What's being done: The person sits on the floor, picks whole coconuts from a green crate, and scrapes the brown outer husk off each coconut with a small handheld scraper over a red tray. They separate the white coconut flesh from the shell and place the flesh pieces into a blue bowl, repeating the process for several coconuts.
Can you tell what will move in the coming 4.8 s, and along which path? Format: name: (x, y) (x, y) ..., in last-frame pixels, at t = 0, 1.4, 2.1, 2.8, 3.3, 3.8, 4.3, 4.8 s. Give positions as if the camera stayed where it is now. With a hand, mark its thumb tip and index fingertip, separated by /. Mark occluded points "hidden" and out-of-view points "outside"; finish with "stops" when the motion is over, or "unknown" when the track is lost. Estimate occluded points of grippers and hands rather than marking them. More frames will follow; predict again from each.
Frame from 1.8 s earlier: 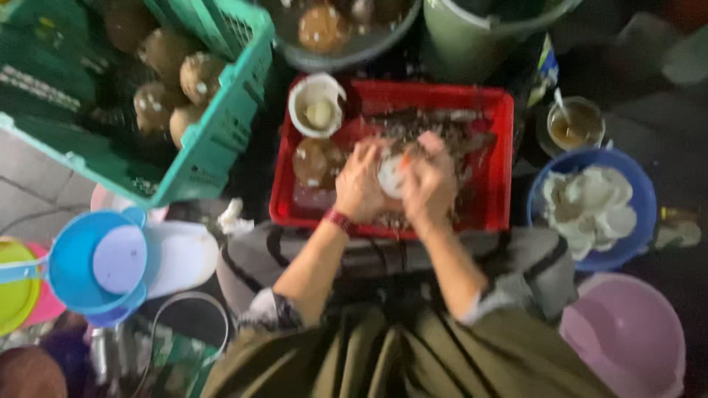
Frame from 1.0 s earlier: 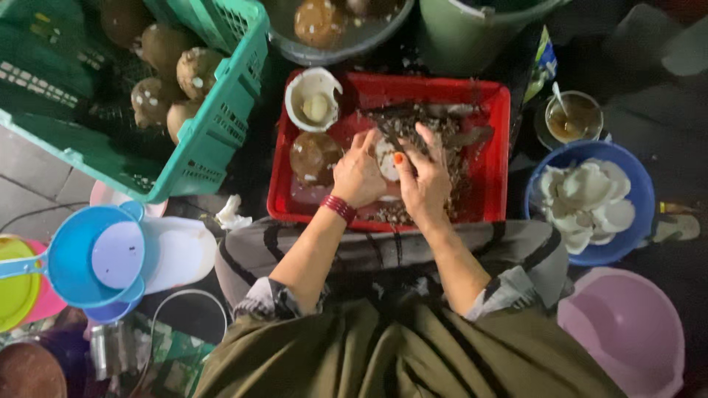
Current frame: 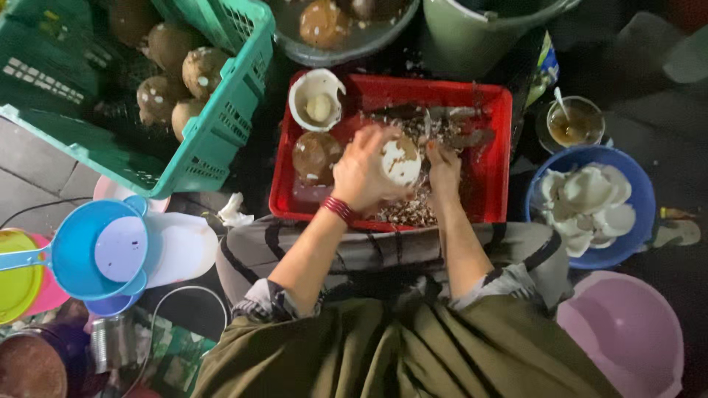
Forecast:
small handheld scraper: (429, 135) (406, 140) (429, 150) (416, 130) (428, 130) (389, 148) (413, 147) (428, 117)
left hand: (406, 193)/(397, 132) (405, 187)/(392, 133) (402, 189)/(390, 130) (401, 200)/(396, 141) (406, 191)/(389, 125) (411, 173)/(400, 119) (409, 187)/(397, 130) (407, 184)/(401, 126)
right hand: (429, 138)/(419, 141) (409, 147)/(406, 148) (424, 154)/(418, 154) (411, 137)/(406, 136) (424, 144)/(418, 140) (413, 148)/(413, 146) (418, 154)/(419, 147) (427, 128)/(415, 128)

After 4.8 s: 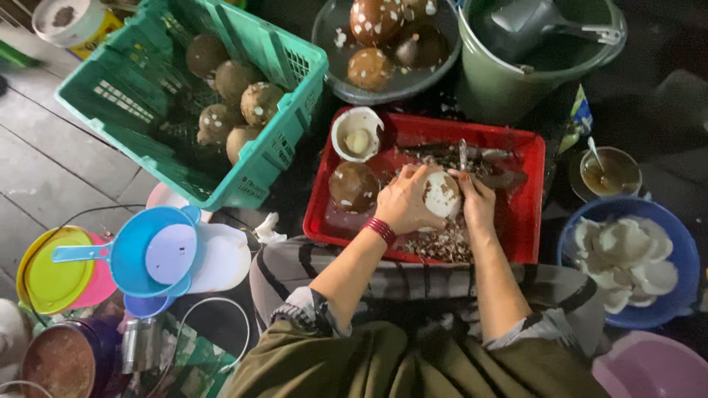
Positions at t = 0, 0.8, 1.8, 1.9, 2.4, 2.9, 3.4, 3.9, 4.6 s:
peeled white coconut: (439, 195) (439, 194) (439, 194) (440, 193) (438, 194) (435, 200) (435, 207) (440, 211) (435, 209)
small handheld scraper: (464, 163) (463, 162) (462, 161) (468, 158) (463, 160) (469, 164) (460, 176) (467, 180) (459, 186)
left hand: (440, 226)/(437, 169) (438, 228)/(438, 168) (440, 226)/(438, 166) (439, 226)/(437, 166) (437, 225)/(436, 166) (439, 231)/(432, 171) (434, 239)/(433, 185) (438, 240)/(442, 182) (438, 237)/(434, 182)
right hand: (462, 173)/(449, 171) (463, 172)/(449, 171) (464, 172)/(454, 170) (468, 171)/(458, 167) (463, 173)/(452, 170) (473, 176)/(462, 171) (461, 191)/(453, 183) (467, 192)/(456, 200) (458, 192)/(453, 189)

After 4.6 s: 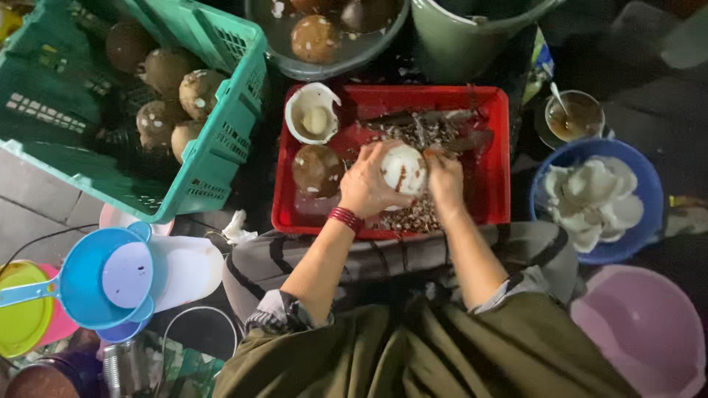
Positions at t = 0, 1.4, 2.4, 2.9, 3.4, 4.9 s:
small handheld scraper: (424, 144) (387, 166) (427, 133) (422, 148) (423, 140) (389, 154)
left hand: (408, 199)/(397, 143) (408, 191)/(394, 135) (403, 212)/(384, 142) (395, 206)/(370, 144) (398, 208)/(388, 146) (409, 189)/(409, 142)
right hand: (424, 150)/(419, 148) (396, 174)/(401, 165) (422, 143)/(418, 144) (426, 152)/(423, 145) (429, 148)/(418, 151) (406, 162)/(409, 153)

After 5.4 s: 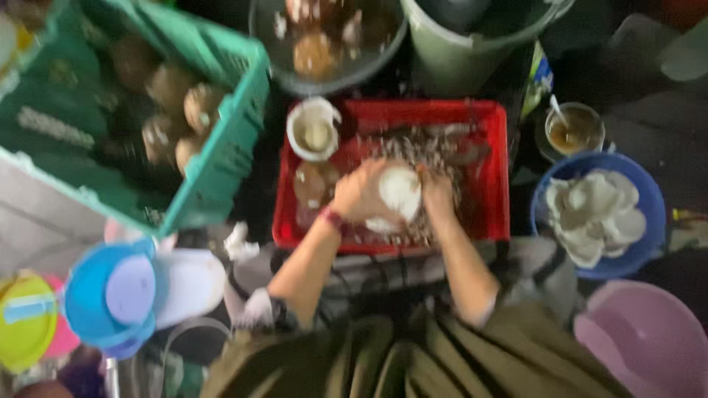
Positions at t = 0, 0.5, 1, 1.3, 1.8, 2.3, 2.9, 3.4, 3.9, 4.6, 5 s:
peeled white coconut: (396, 191) (395, 189) (393, 188) (393, 181) (389, 180) (387, 180) (386, 193) (390, 188) (383, 197) (396, 175) (384, 182)
small handheld scraper: (423, 168) (407, 157) (426, 152) (416, 154) (420, 161) (414, 151) (418, 153) (415, 159) (392, 177) (424, 141) (396, 175)
left hand: (401, 223)/(404, 166) (401, 220)/(395, 163) (401, 220)/(390, 163) (405, 209)/(395, 157) (405, 206)/(386, 154) (400, 211)/(380, 161) (401, 223)/(377, 175) (396, 218)/(384, 166) (401, 215)/(375, 166) (409, 204)/(386, 144) (399, 213)/(385, 153)
right hand: (418, 170)/(410, 181) (411, 166)/(415, 165) (431, 160)/(421, 165) (420, 169)/(413, 160) (422, 155)/(421, 150) (409, 164)/(400, 167) (421, 168)/(415, 161) (412, 180)/(408, 173) (393, 183)/(395, 177) (425, 159)/(417, 150) (402, 183)/(402, 171)

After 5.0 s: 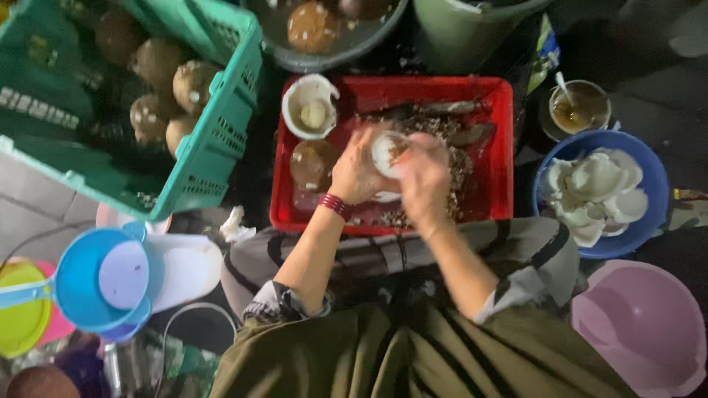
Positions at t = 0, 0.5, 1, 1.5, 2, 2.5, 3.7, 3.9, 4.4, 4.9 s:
peeled white coconut: (391, 155) (398, 160) (390, 159) (396, 163) (393, 151) (393, 152) (326, 75) (305, 23) outside outside
small handheld scraper: (403, 148) (418, 122) (391, 155) (410, 134) (421, 131) (413, 114) hidden hidden hidden hidden
left hand: (406, 188)/(391, 123) (409, 189)/(379, 146) (403, 179)/(376, 131) (404, 193)/(392, 140) (404, 189)/(382, 134) (400, 184)/(382, 137) (318, 72)/(298, 50) (330, 40)/outside (373, 12)/outside (361, 24)/outside
right hand: (409, 156)/(408, 144) (416, 141)/(408, 141) (393, 153)/(396, 146) (408, 140)/(412, 132) (421, 144)/(419, 140) (409, 140)/(402, 143) (369, 45)/(359, 45) (337, 32)/(341, 31) outside outside

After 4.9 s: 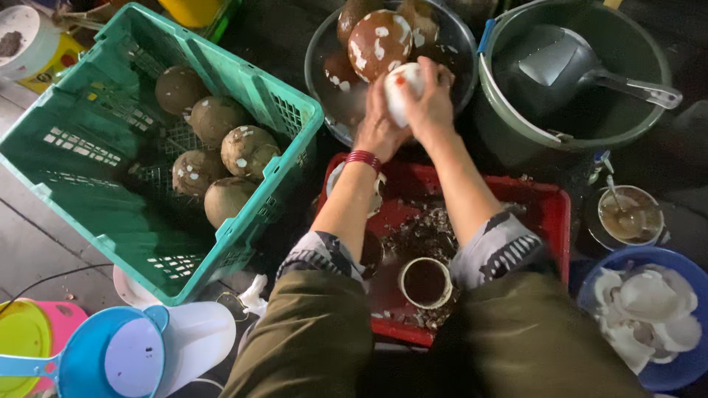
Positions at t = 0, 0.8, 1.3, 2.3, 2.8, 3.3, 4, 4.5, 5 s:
peeled white coconut: (407, 94) (397, 100) (397, 100) (365, 222) (370, 222) (382, 210) (338, 182) (68, 274) (52, 298)
long knife: (476, 212) (476, 212) (476, 212) (476, 212) (490, 197) (401, 246) (389, 235) (77, 283) (87, 288)
left hand: (420, 126)/(387, 67) (386, 124)/(368, 108) (410, 110)/(369, 68) (318, 225)/(358, 202) (320, 223)/(363, 199) (337, 206)/(365, 187) (278, 184)/(330, 160) outside/(52, 243) (3, 315)/outside
right hand: (394, 79)/(418, 46) (394, 98)/(416, 59) (394, 133)/(425, 72) (496, 209)/(490, 193) (486, 221)/(488, 204) (428, 289)/(421, 273) (406, 247)/(401, 232) (153, 298)/(151, 267) (176, 289)/(184, 281)

